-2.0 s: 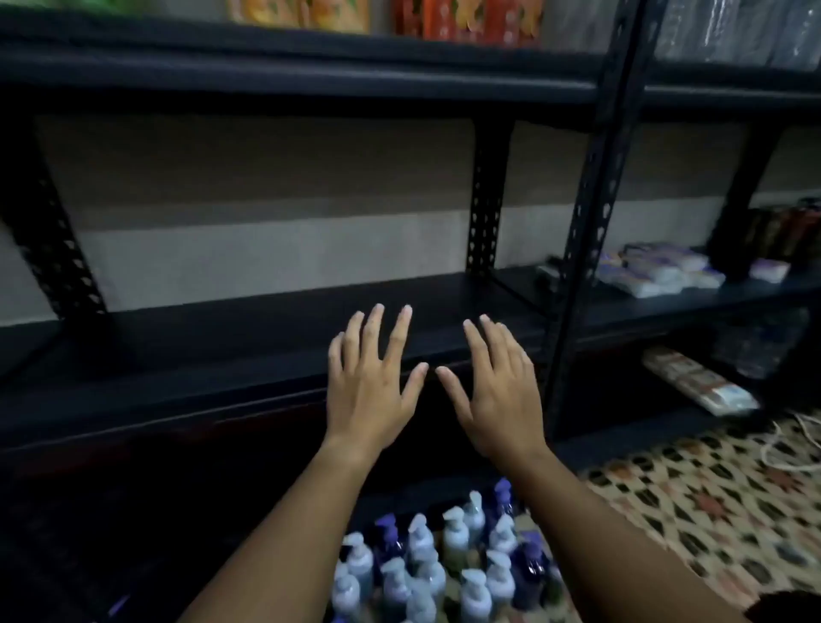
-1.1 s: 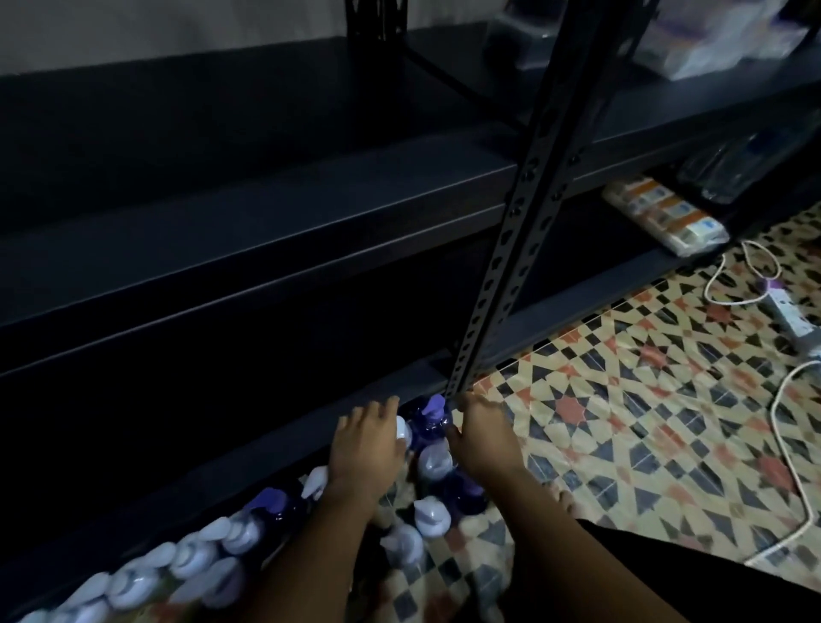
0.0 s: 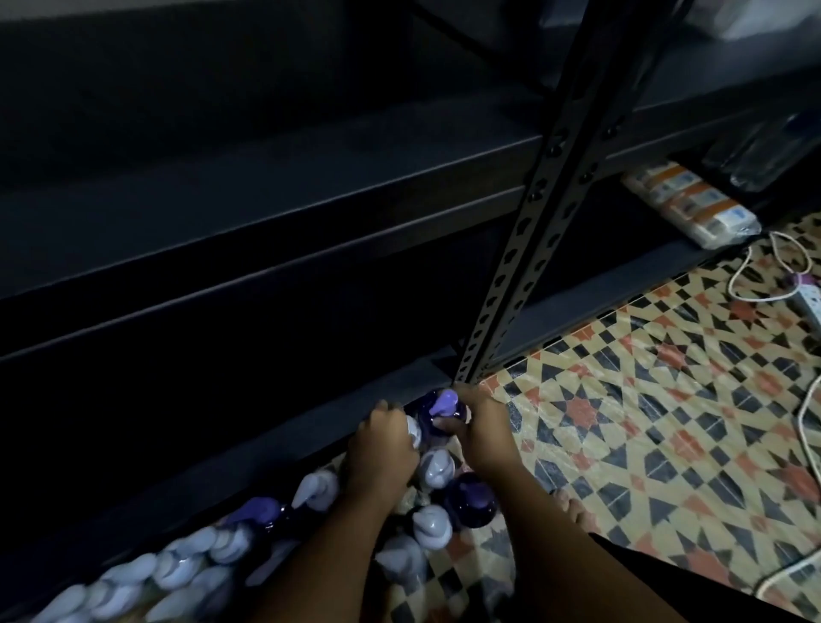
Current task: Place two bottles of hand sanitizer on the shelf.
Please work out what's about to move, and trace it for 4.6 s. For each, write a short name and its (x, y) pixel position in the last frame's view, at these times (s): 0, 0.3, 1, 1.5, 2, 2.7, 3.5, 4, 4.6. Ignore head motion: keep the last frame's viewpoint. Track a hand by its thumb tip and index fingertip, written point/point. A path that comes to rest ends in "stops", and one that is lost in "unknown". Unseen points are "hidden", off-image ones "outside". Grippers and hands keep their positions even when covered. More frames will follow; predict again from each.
white pump bottle with blue label: (410, 433) (398, 437) outside outside outside outside outside outside outside
purple pump bottle: (440, 415) (451, 414) outside outside outside outside outside outside (357, 309)
left hand: (407, 429)/(396, 413) (399, 432)/(390, 420) outside outside outside outside outside/(323, 619) outside/(291, 562) unknown
right hand: (443, 426)/(439, 412) (447, 400)/(453, 378) outside outside outside/(441, 607) outside/(445, 582) outside/(431, 594) outside/(450, 555) (197, 406)/(377, 127)

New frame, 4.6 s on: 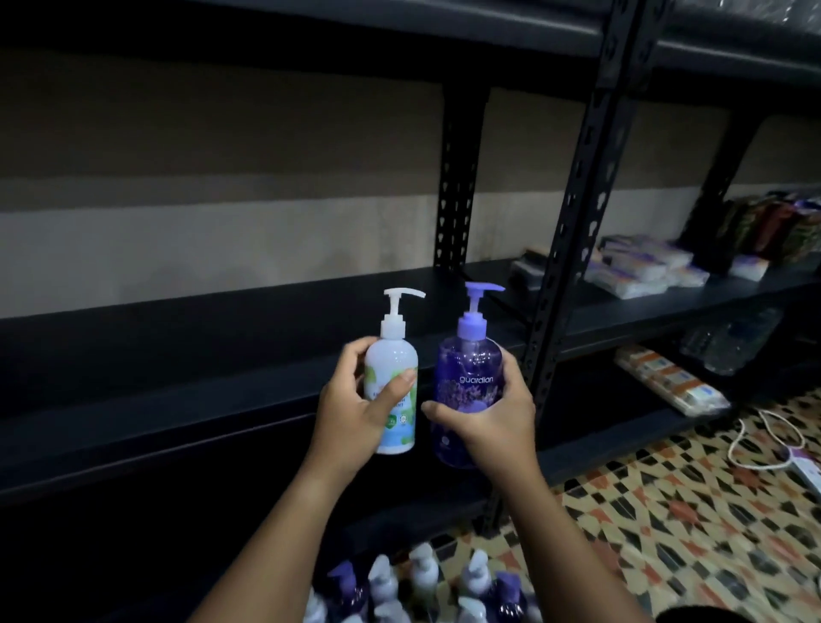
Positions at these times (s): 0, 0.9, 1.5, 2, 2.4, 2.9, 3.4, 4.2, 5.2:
white pump bottle with blue label: (391, 389) (378, 301) (370, 292) (369, 291) (368, 290) (368, 289) (368, 290) (359, 314) (334, 273)
purple pump bottle: (467, 392) (450, 300) (434, 256) (427, 240) stops
left hand: (412, 375)/(390, 350) (389, 283)/(371, 270) (377, 274)/(363, 267) (378, 268)/(361, 265) (374, 268)/(360, 263) (376, 266)/(359, 263) (379, 268)/(359, 261) (377, 304)/(352, 280) (350, 281)/(323, 261)
right hand: (425, 413)/(473, 350) (416, 317)/(455, 264) (403, 284)/(439, 266) (406, 271)/(434, 257) (405, 271)/(435, 261) (403, 272)/(434, 261) (402, 284)/(444, 248) (390, 324)/(391, 308) (389, 323)/(392, 309)

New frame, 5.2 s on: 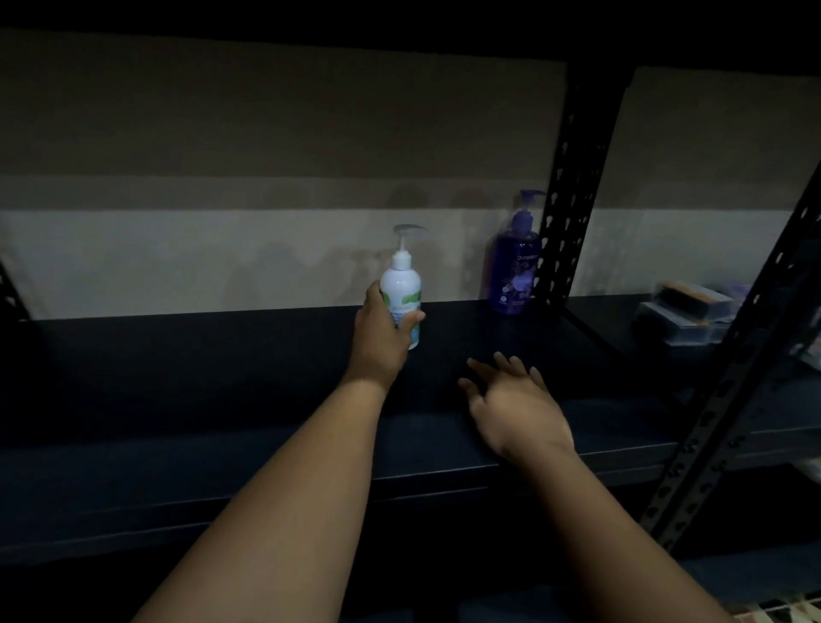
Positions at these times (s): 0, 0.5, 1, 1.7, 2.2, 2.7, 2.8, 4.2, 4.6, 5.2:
white pump bottle with blue label: (402, 301) (389, 278) stops
left hand: (420, 312)/(389, 284) (401, 296)/(381, 285) (395, 302)/(369, 286) (393, 312)/(359, 290) (455, 401)/(436, 377) outside outside outside outside outside
right hand: (465, 377)/(471, 355) (464, 375)/(469, 351) (465, 375)/(471, 350) (464, 375)/(472, 359) (482, 422)/(500, 425) outside outside outside outside outside

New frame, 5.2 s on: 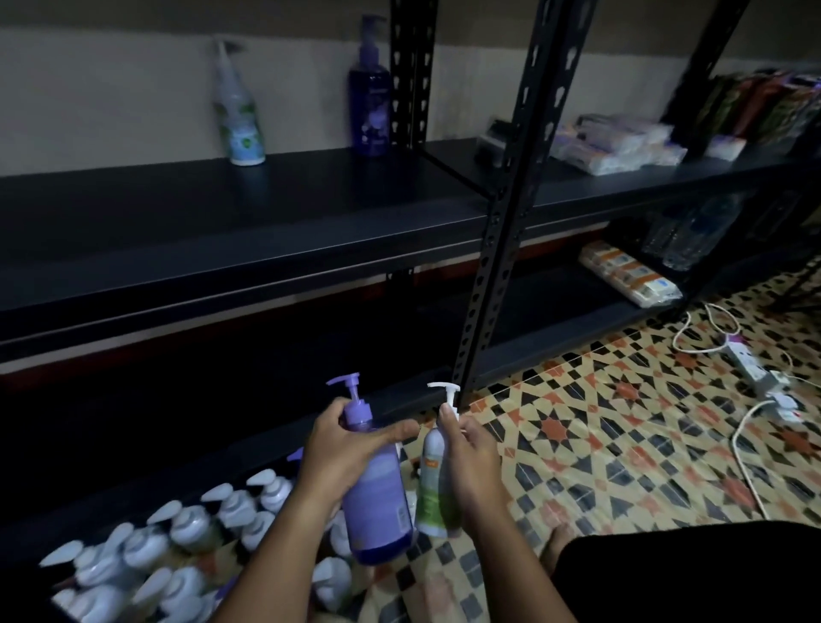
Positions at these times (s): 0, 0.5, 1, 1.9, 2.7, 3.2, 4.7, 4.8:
purple pump bottle: (373, 488) (358, 498) (337, 472) (353, 466) (350, 450) (346, 386) (353, 140) (351, 137)
white pump bottle with green label: (437, 475) (430, 494) (427, 474) (423, 458) (420, 452) (427, 357) (420, 140) (419, 140)
left hand: (420, 427)/(372, 426) (389, 477)/(351, 438) (344, 412)/(348, 408) (349, 425)/(349, 399) (353, 414)/(343, 382) (359, 352)/(345, 318) (379, 133)/(345, 101) (380, 134)/(343, 98)
right hand: (446, 400)/(435, 434) (389, 467)/(423, 451) (401, 444)/(425, 437) (404, 436)/(426, 420) (397, 426)/(410, 424) (405, 349)/(424, 325) (391, 164)/(414, 146) (389, 165)/(412, 143)

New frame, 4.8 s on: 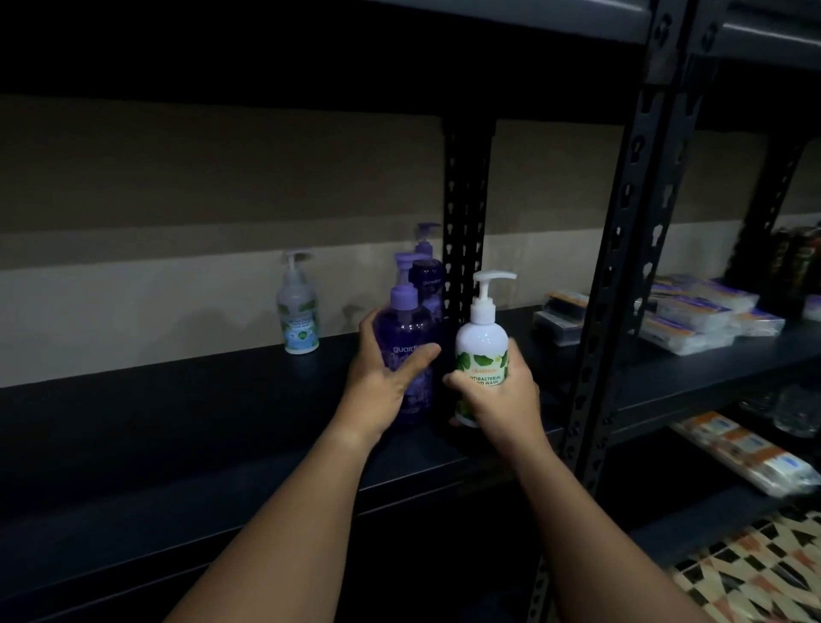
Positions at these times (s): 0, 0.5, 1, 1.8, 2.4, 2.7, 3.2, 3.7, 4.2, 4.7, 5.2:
purple pump bottle: (405, 356) (400, 304) (392, 294) stops
white pump bottle with green label: (481, 364) (479, 364) (478, 366) (479, 366) (479, 366) (417, 387) (128, 470) (88, 432) (108, 367) (130, 340) (148, 331)
left hand: (436, 350)/(397, 309) (421, 341)/(393, 308) (408, 337)/(375, 327) (401, 336)/(365, 333) (396, 398)/(396, 382) (321, 477)/(332, 432) (20, 609)/(68, 520) outside/(3, 474) (5, 492)/(19, 444) (12, 482)/(22, 433) (11, 483)/(21, 433)
right hand: (446, 377)/(471, 354) (447, 377)/(469, 354) (444, 381)/(467, 361) (445, 381)/(469, 363) (443, 379)/(467, 359) (371, 403)/(400, 372) (31, 519)/(108, 453) outside/(84, 439) (52, 420)/(116, 376) (86, 386)/(140, 357) (113, 379)/(162, 349)

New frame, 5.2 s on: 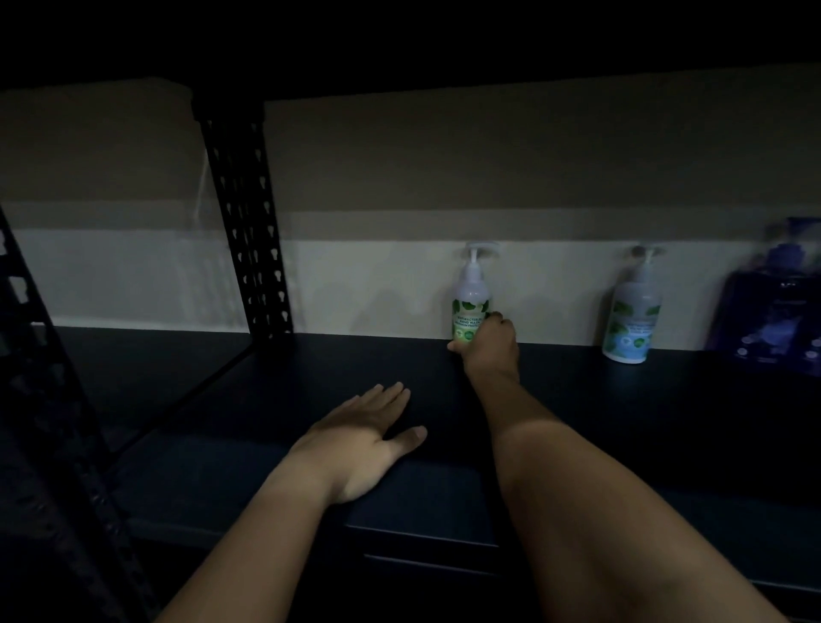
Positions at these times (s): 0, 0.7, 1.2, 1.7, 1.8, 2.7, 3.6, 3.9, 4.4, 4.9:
left hand: (424, 425)/(413, 381) (425, 426)/(413, 382) (425, 426)/(413, 382) (427, 426)/(413, 383) (430, 426)/(414, 386) outside outside outside outside outside
right hand: (449, 348)/(485, 328) (445, 348)/(480, 331) (443, 346)/(478, 331) (466, 369)/(497, 343) (474, 383)/(500, 352) outside outside outside outside outside

